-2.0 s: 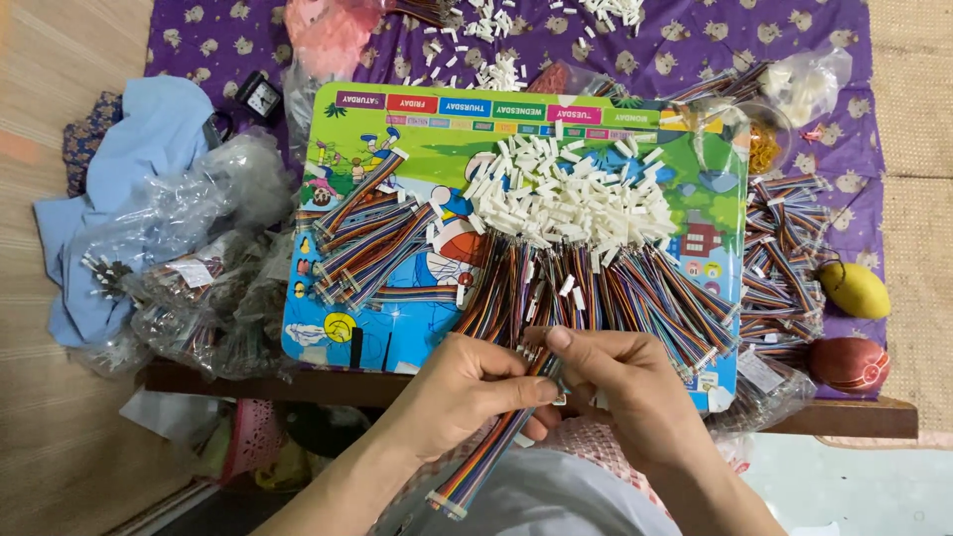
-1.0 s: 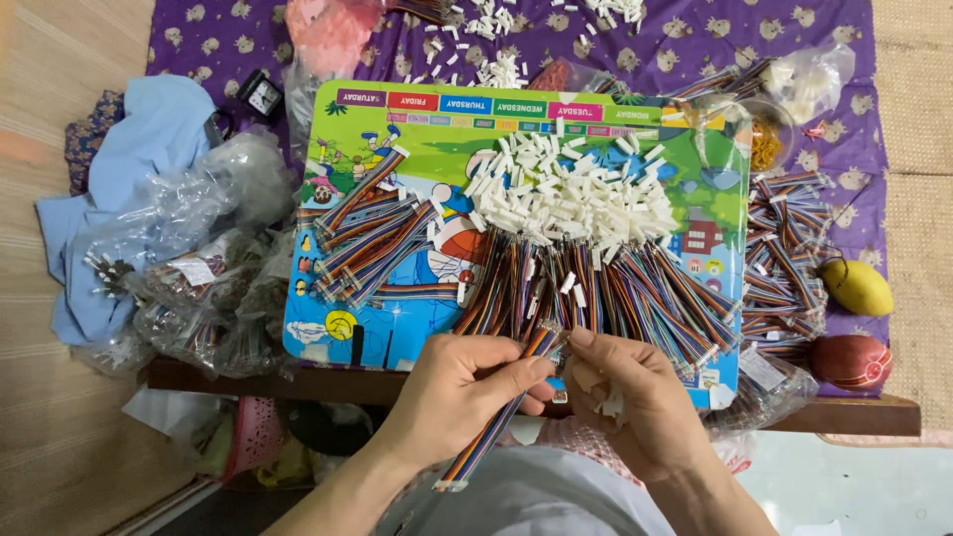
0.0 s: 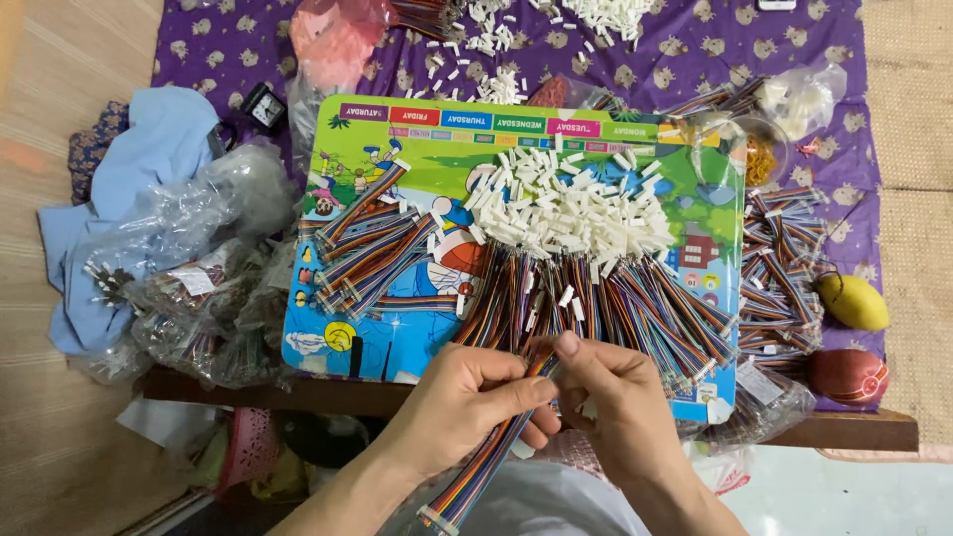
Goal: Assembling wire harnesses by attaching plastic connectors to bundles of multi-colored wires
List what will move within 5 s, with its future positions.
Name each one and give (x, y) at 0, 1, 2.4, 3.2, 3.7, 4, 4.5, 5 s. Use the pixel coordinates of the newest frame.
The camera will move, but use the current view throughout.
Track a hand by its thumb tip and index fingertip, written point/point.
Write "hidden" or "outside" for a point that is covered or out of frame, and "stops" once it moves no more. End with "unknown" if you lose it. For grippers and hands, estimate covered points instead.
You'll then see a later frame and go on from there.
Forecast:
rainbow ribbon cable: (491, 444) (480, 445) (476, 417) (478, 427) (459, 419) (456, 420) (454, 419) (450, 412)
white plastic connector: hidden hidden (565, 344) (541, 385) (561, 385) (560, 385) stops
handful of white connectors: (590, 408) (582, 414) (594, 398) (605, 412) (632, 418) (629, 420) (630, 422) (622, 422)
left hand: (554, 387)/(547, 420) (545, 396)/(545, 414) (532, 371)/(538, 391) (548, 413)/(548, 431) (539, 404)/(541, 418) (537, 402)/(539, 419) (536, 403)/(535, 419) (534, 402)/(529, 415)
right hand: (563, 337)/(580, 393) (560, 343)/(562, 408) (564, 349)/(551, 326) (550, 400)/(534, 394) (572, 395)/(544, 372) (569, 396)/(543, 374) (566, 396)/(543, 376) (561, 397)/(539, 374)

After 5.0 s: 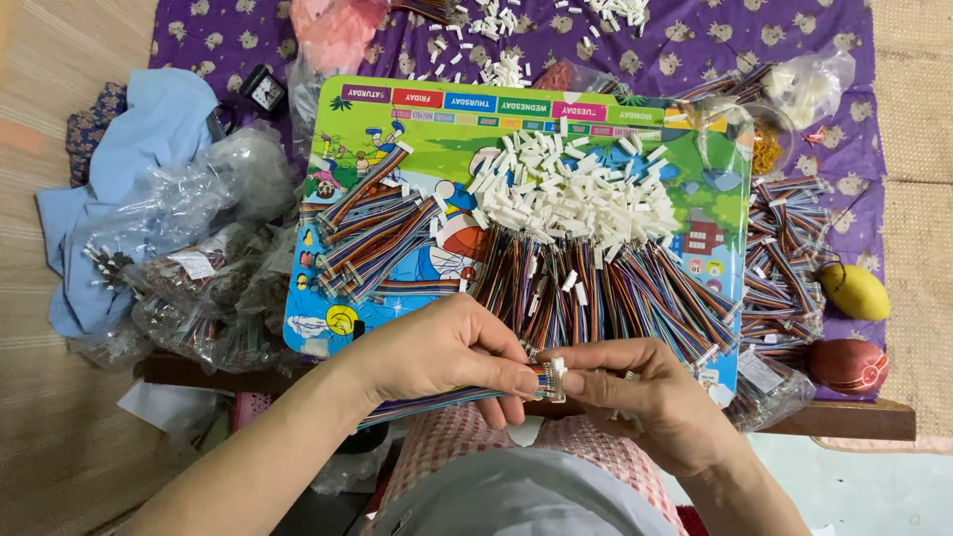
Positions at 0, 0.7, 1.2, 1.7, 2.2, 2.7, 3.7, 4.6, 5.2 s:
rainbow ribbon cable: (454, 398) (452, 394) (454, 390) (455, 391) (487, 382) (486, 377) (487, 377) (521, 359) (522, 361)
white plastic connector: (557, 375) (552, 384) (554, 383) (543, 377) (542, 372) (544, 371) (542, 365) (556, 349) (555, 348)
handful of white connectors: (625, 409) (616, 387) (606, 385) (598, 393) (601, 390) (600, 387) hidden (606, 400) (605, 400)
left hand: (538, 387)/(533, 401) (532, 391)/(524, 404) (536, 389)/(528, 402) (529, 383)/(518, 403) (525, 382)/(507, 410) (523, 376)/(496, 402) (530, 370)/(532, 394) (532, 358)/(521, 351) (535, 353)/(533, 344)
right hand: (564, 384)/(543, 361) (553, 398)/(545, 384) (556, 392)/(551, 389) (540, 389)/(541, 391) (539, 381)/(541, 386) (545, 380)/(550, 384) (542, 373)/(546, 374) (556, 358)/(560, 364) (553, 356)/(556, 359)

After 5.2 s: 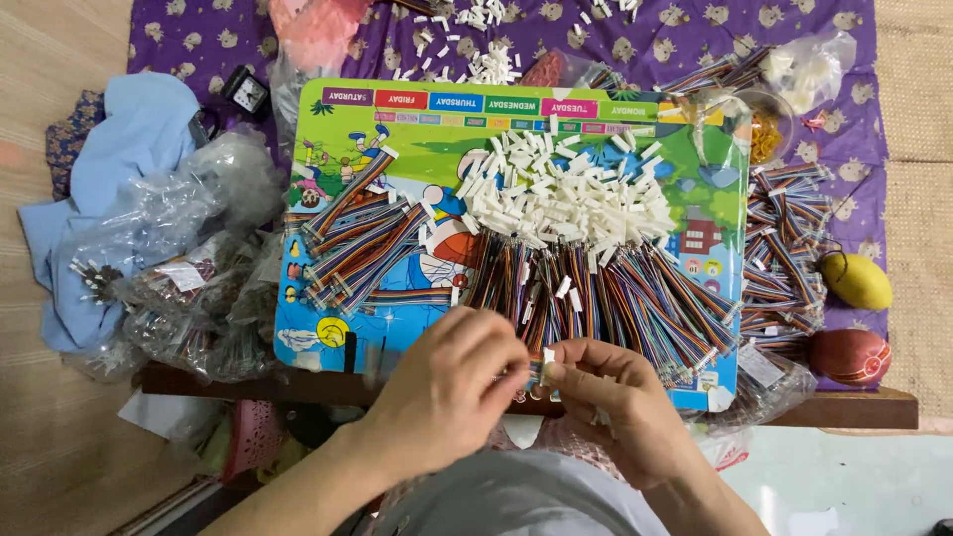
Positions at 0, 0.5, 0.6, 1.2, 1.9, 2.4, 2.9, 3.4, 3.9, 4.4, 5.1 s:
rainbow ribbon cable: (514, 378) (489, 379) (492, 379) (482, 396) hidden hidden hidden hidden hidden hidden hidden
rainbow ribbon cable: hidden hidden hidden hidden hidden hidden (532, 306) (493, 299) (470, 317) (487, 360) (492, 442)
white plastic connector: (548, 362) (536, 373) (532, 373) (554, 372) hidden hidden hidden hidden hidden hidden hidden
handful of white connectors: (600, 415) (591, 389) (587, 388) (608, 417) (614, 384) (615, 374) (567, 401) hidden hidden hidden hidden
left hand: (527, 372)/(523, 362) (524, 384)/(503, 403) (524, 383)/(507, 402) (516, 360)/(512, 376) (449, 255)/(454, 259) (463, 370)/(451, 365) (446, 362)/(443, 354) (486, 379)/(491, 337) (498, 357)/(511, 365) (465, 295)/(490, 287) (554, 396)/(539, 427)
right hand: (546, 371)/(549, 373) (534, 383)/(534, 380) (533, 382)/(533, 382) (558, 378)/(554, 377) (580, 326)/(571, 328) (606, 324)/(586, 317) (536, 354)/(516, 356) (498, 373)/(511, 399) (496, 400)/(547, 421) (506, 443)/(555, 474) (553, 341)/(591, 394)

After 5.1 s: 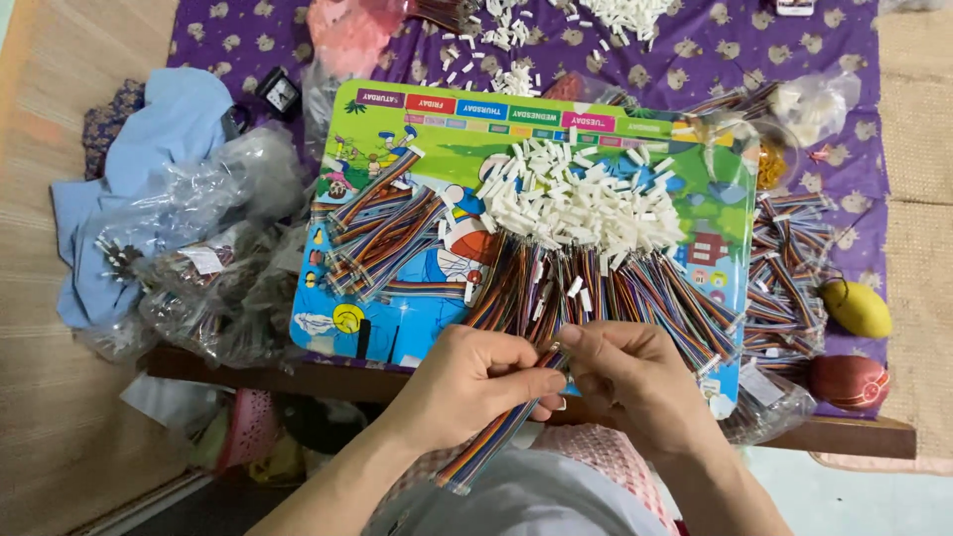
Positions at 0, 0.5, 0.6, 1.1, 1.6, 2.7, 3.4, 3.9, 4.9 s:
rainbow ribbon cable: (503, 421) (505, 419) (505, 413) (498, 406) (489, 414) (452, 400) (455, 401) stops
white plastic connector: hidden hidden hidden hidden (563, 358) (553, 378) (555, 379) stops
handful of white connectors: hidden hidden (611, 406) (604, 405) (592, 394) (609, 406) stops
left hand: (565, 378)/(549, 408) (561, 380)/(550, 401) (560, 375)/(548, 397) (548, 358)/(551, 372) (552, 387)/(555, 402) (531, 392)/(529, 406) (536, 397)/(526, 411) (537, 399)/(530, 414) (534, 405)/(519, 418)
right hand: (565, 330)/(599, 382) (568, 338)/(605, 405) (575, 333)/(602, 394) (576, 328)/(579, 386) (570, 334)/(560, 346) (563, 388)/(546, 375) (560, 388)/(548, 373) (566, 394)/(553, 379) (559, 396)/(548, 383)

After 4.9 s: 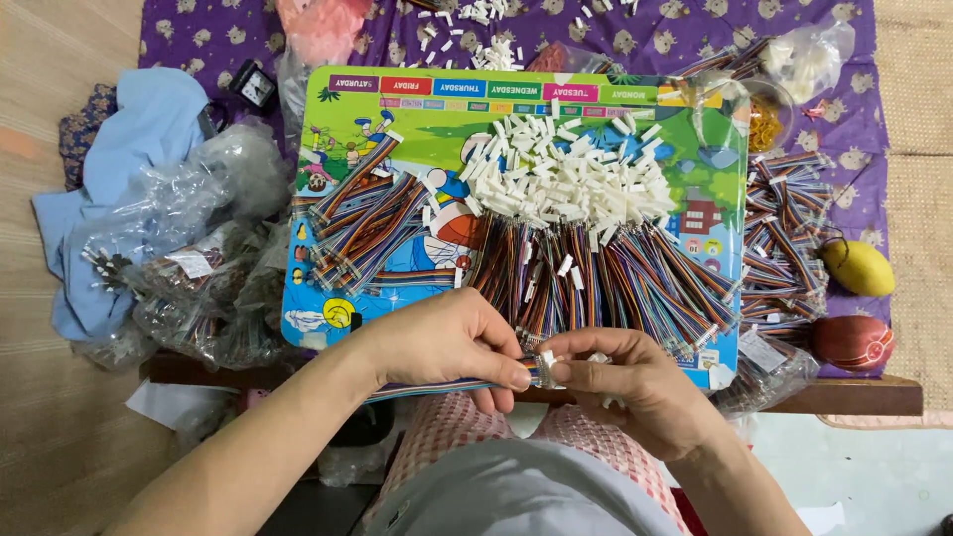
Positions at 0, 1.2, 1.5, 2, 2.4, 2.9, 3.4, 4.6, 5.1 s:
rainbow ribbon cable: (447, 387) (469, 376) (500, 346) (466, 324) (362, 172) (362, 172) (362, 172) hidden hidden
rainbow ribbon cable: hidden hidden hidden hidden hidden (494, 285) (485, 300) (498, 407) (498, 395)
white plastic connector: (546, 363) (545, 358) (557, 337) (524, 307) (412, 140) (412, 140) (412, 140) hidden hidden
handful of white connectors: (606, 384) (594, 370) (603, 354) (585, 336) (643, 358) (540, 382) (553, 386) hidden (613, 366)
left hand: (529, 384)/(515, 398) (526, 371)/(507, 399) (540, 354)/(521, 379) (518, 329)/(515, 338) (484, 299)/(464, 304) (482, 328)/(482, 334) (504, 289)/(519, 307) (560, 349)/(576, 362) (552, 346)/(558, 366)
right hand: (556, 373)/(544, 361) (540, 369)/(540, 368) (555, 354)/(555, 342) (537, 333)/(538, 330) (629, 304)/(608, 315) (501, 336)/(502, 353) (498, 386)/(538, 420) (578, 322)/(585, 384) (616, 330)/(557, 296)

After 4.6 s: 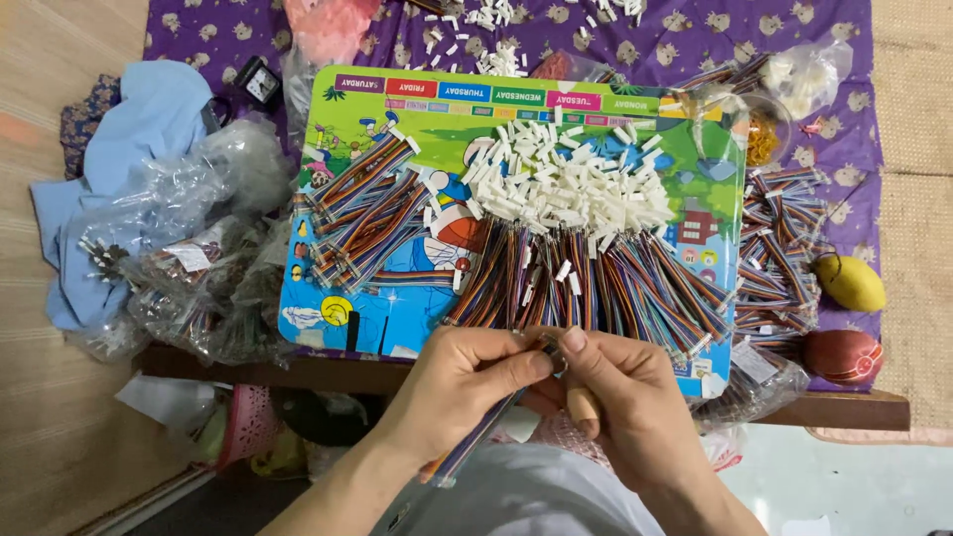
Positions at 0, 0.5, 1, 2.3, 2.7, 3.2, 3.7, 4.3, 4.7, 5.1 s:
rainbow ribbon cable: (488, 417) (489, 404) (487, 421) (448, 414) (445, 411) (446, 414) (437, 414) (492, 375) (498, 370) (391, 208)
white plastic connector: hidden hidden (567, 358) (552, 380) (547, 375) (549, 391) (529, 384) (541, 370) (547, 361) (437, 169)
handful of white connectors: hidden (603, 380) (601, 394) (615, 404) (608, 402) (604, 395) (584, 395) (593, 389) (608, 381) (626, 383)
left hand: (551, 361)/(567, 375) (543, 358)/(549, 378) (548, 399)/(552, 414) (534, 413)/(523, 428) (531, 409)/(518, 423) (531, 417)/(517, 427) (517, 413)/(498, 428) (532, 390)/(513, 417) (523, 378)/(513, 395) (473, 282)/(453, 286)
right hand: (570, 335)/(575, 397) (608, 344)/(551, 308) (561, 364)/(566, 372) (566, 392)/(545, 379) (561, 388)/(541, 369) (559, 408)/(548, 391) (528, 399)/(523, 389) (542, 384)/(539, 378) (552, 377)/(552, 363) (610, 332)/(588, 338)

